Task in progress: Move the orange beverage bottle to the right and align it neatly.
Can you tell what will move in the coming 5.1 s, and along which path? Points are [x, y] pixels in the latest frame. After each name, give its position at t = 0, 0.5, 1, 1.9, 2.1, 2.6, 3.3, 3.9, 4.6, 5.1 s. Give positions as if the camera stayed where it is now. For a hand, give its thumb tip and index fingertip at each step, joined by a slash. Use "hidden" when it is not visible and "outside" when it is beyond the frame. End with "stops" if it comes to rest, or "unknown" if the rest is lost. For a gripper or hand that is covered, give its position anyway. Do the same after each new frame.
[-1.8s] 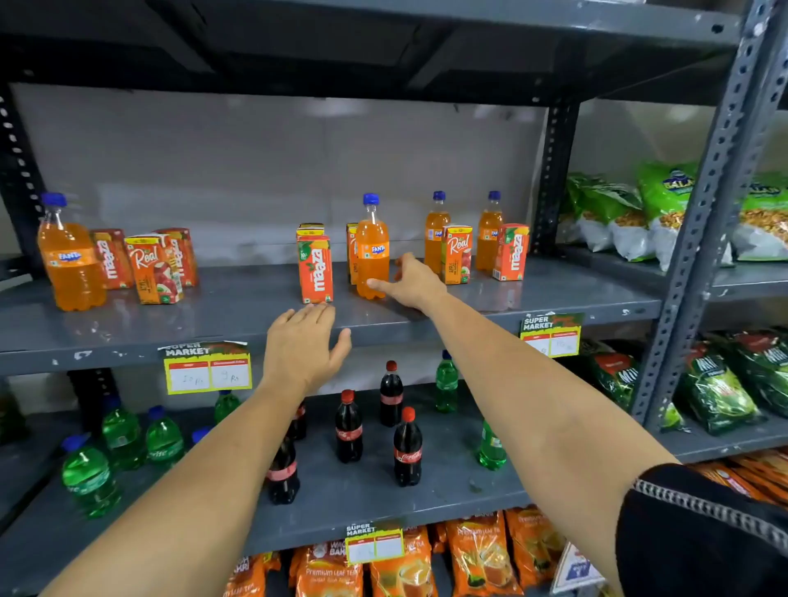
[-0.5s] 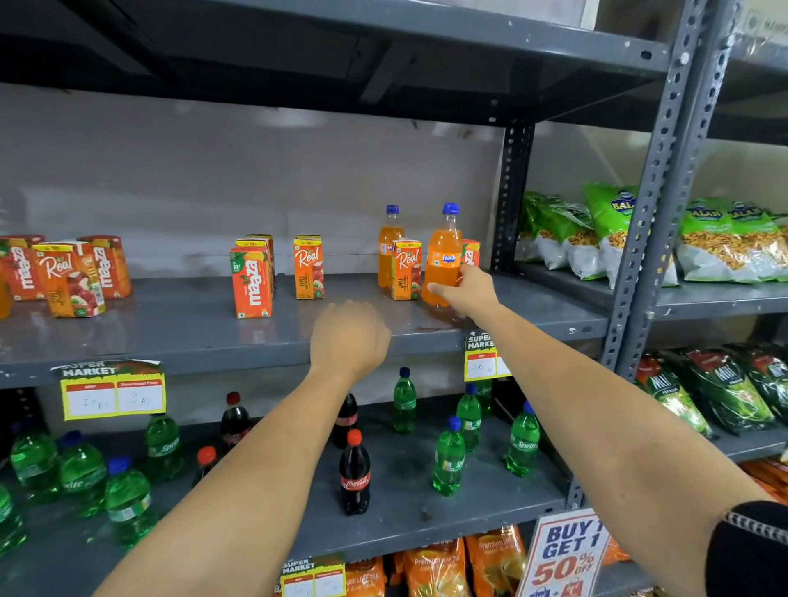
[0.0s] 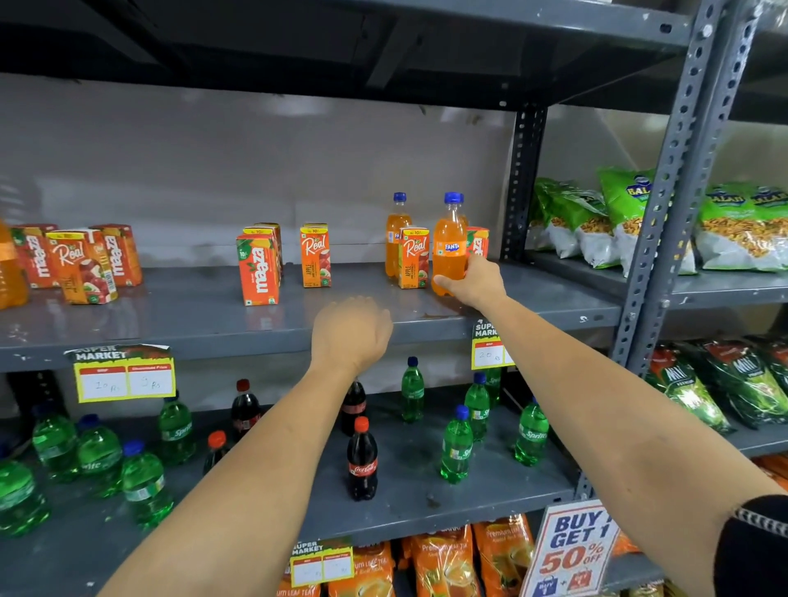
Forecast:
orange Fanta bottle with blue cap: [451, 249] [448, 244] [448, 244] [448, 244] [448, 244] [448, 244] [447, 249] [429, 247] [419, 246] [419, 246]
orange Real juice box: [414, 257] [414, 257] [405, 263] [323, 259] [311, 267] stops
left hand: [377, 313]/[363, 327] [364, 315]/[341, 313] [340, 315]/[315, 322] [311, 321]/[284, 322] [308, 322]/[283, 321] [307, 323]/[283, 321] [368, 318]/[340, 322] [396, 309]/[363, 317] stops
right hand: [434, 276]/[459, 265] [412, 266]/[434, 262] [388, 248]/[411, 223] [310, 226]/[328, 233] [295, 234]/[315, 239] [297, 248]/[322, 221] [439, 267]/[463, 267] [411, 274]/[436, 260] [437, 273]/[448, 276] [454, 270]/[483, 253]

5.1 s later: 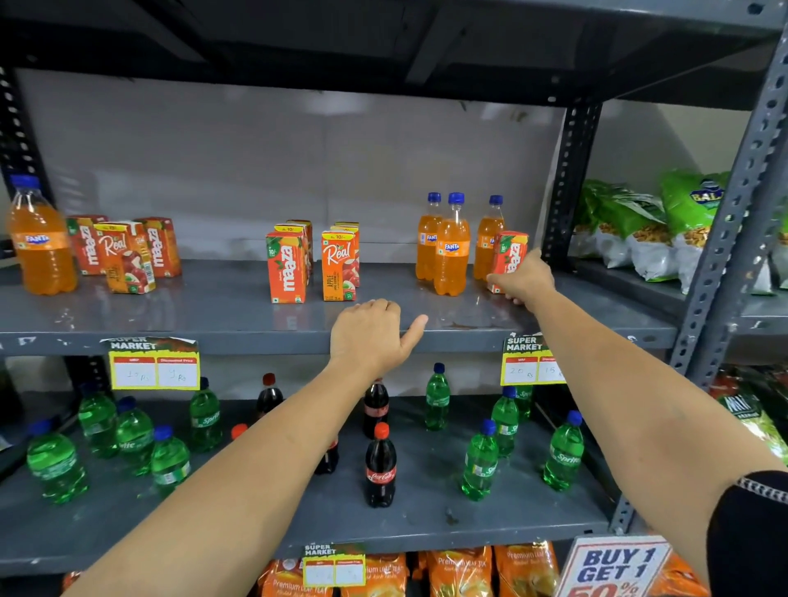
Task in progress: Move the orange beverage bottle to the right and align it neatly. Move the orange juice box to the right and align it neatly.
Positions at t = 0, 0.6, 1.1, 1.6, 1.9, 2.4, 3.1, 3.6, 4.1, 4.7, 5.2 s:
red-orange Maaza juice box: [507, 261] [498, 262] [348, 268] [142, 262] [125, 255] [96, 256] [120, 263] stops
orange Fanta bottle with blue cap: [42, 243] [42, 243] [42, 243] [42, 243] [42, 243] [42, 243] [42, 243] [39, 239] [31, 233] [122, 240] [321, 254]
left hand: [422, 315]/[389, 322] [388, 324]/[363, 321] [215, 337]/[195, 343] [29, 330]/[14, 339] [7, 328]/[11, 308] [6, 338]/[9, 305] outside outside outside [75, 353]/[86, 328] [268, 341]/[256, 330]
right hand: [488, 276]/[521, 259] [474, 273]/[512, 269] [325, 283]/[375, 266] [111, 279]/[165, 267] [84, 271]/[143, 254] [37, 249]/[101, 230] [11, 241]/[70, 245] outside/[43, 234] outside/[36, 228] [68, 232]/[135, 233] [294, 246]/[336, 251]

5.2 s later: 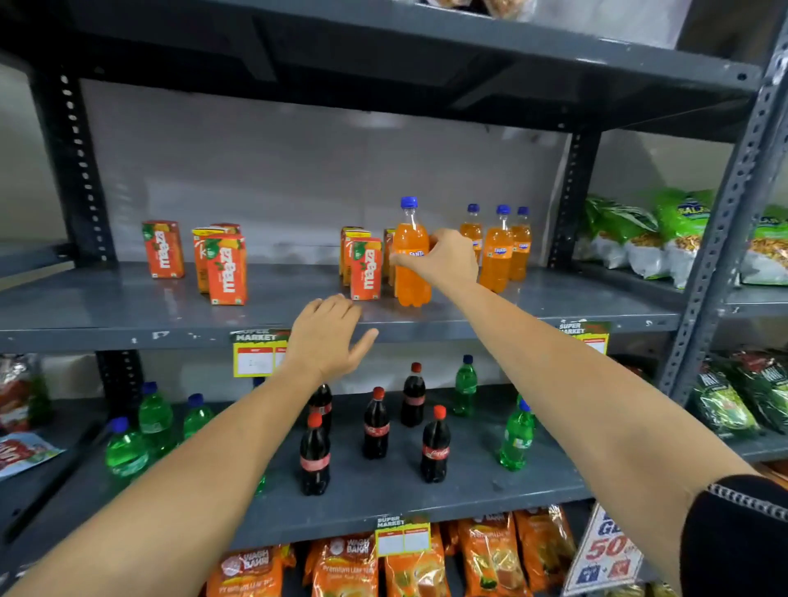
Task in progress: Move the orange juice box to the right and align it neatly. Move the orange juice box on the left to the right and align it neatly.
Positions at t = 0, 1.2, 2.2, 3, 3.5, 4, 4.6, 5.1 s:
orange Fanta bottle with blue cap: [411, 256] [546, 255] [535, 260] stops
red-orange Maaza juice box: [366, 270] [366, 270] [366, 270] [366, 266] [333, 266] [145, 259] [132, 255] [130, 259]
left hand: [376, 329]/[354, 322] [495, 310]/[465, 317] [404, 317]/[380, 321] [241, 332]/[235, 314] [166, 336]/[164, 314] [73, 340]/[69, 316] [74, 324]/[71, 310] [77, 322]/[72, 308]
right hand: [394, 249]/[422, 254] [531, 249]/[554, 252] [454, 249]/[462, 267] [351, 261]/[393, 255] [310, 266]/[348, 261] [95, 264]/[152, 249] [95, 257]/[146, 244] [90, 261]/[145, 249]

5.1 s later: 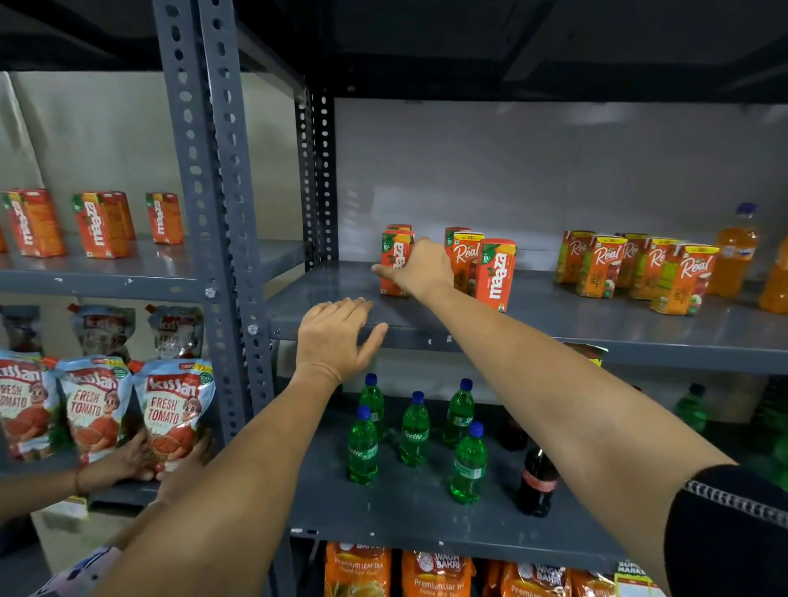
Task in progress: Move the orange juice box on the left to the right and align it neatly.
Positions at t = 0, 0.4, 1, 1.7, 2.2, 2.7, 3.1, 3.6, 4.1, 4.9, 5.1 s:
red-orange Maaza juice box: [495, 275] [495, 275] [495, 275] [495, 275] [495, 275] [495, 275] [495, 275] [495, 276] [465, 246] [462, 263] [462, 263]
orange Real juice box: [465, 261] [465, 261] [465, 261] [498, 233] [612, 267] [628, 279] stops
left hand: [378, 320]/[363, 306] [403, 310]/[389, 324] [453, 310]/[440, 327] [455, 310]/[440, 330] [526, 317]/[508, 322] [527, 317]/[511, 327] [523, 321]/[505, 329] [465, 318]/[441, 319] [453, 317]/[419, 320] [418, 266]/[396, 273] [418, 283]/[377, 279]
right hand: [376, 263]/[410, 253] [422, 219]/[442, 227] [472, 223]/[484, 217] [499, 221]/[507, 218] [615, 246]/[621, 247] [636, 256]/[638, 254] [604, 253]/[624, 233] [498, 294]/[501, 277] [467, 264]/[472, 254] [445, 266]/[475, 268] [441, 277]/[469, 271]

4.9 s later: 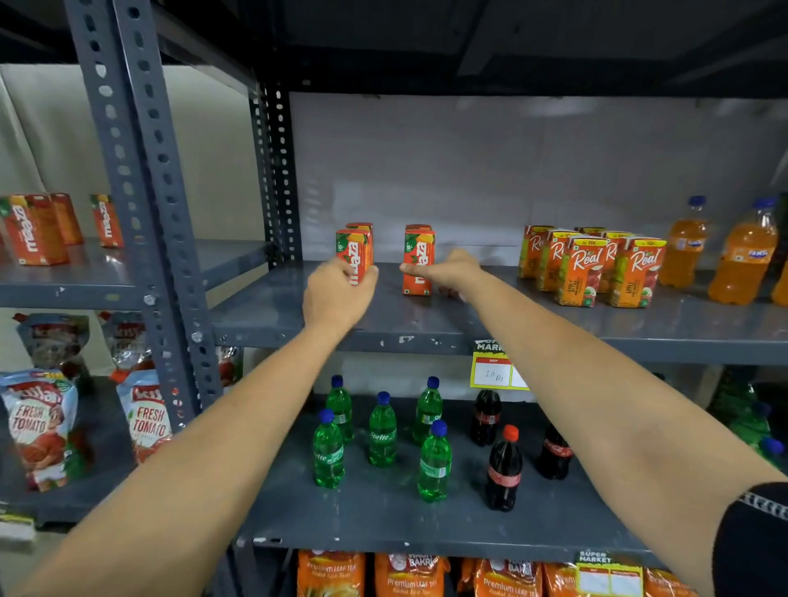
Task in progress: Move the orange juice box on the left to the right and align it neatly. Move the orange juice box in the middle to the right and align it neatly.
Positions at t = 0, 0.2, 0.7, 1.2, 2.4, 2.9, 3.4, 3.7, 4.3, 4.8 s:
left hand: [371, 266]/[350, 274] [375, 284]/[335, 280] [382, 291]/[349, 278] [384, 290]/[348, 280] [581, 297]/[532, 299] [594, 302]/[562, 293] [588, 305]/[571, 295] [587, 307]/[568, 297] [599, 304]/[560, 314] [738, 315]/[733, 324]
right hand: [402, 266]/[433, 266] [399, 277]/[428, 270] [396, 281]/[427, 271] [395, 281]/[426, 271] [632, 277]/[653, 276] [630, 307]/[629, 284] [633, 304]/[627, 287] [635, 303]/[630, 286] [680, 302]/[682, 296] outside

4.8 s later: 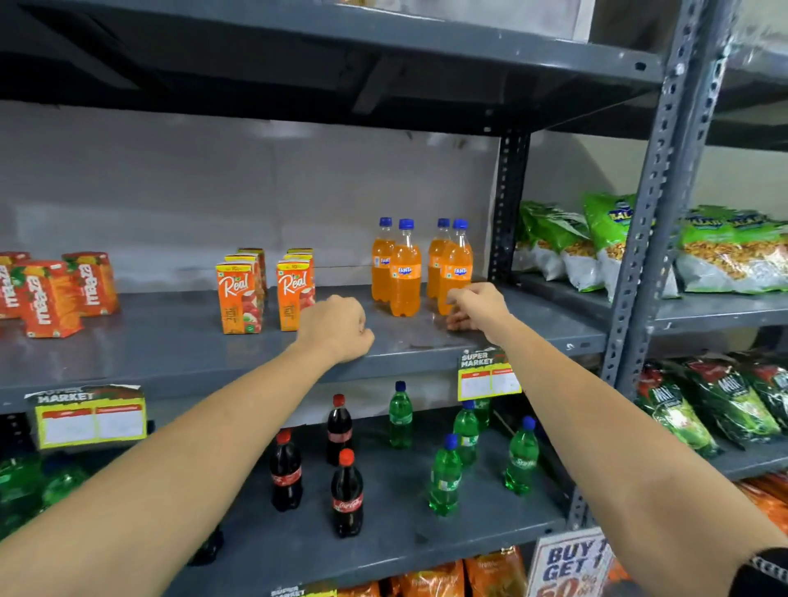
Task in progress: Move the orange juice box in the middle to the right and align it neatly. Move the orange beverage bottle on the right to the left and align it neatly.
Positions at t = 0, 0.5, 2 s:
left hand: [369, 328]/[355, 338] [432, 303]/[392, 292] [428, 306]/[396, 302]
right hand: [447, 303]/[452, 305] [443, 304]/[459, 292] [455, 298]/[469, 283]

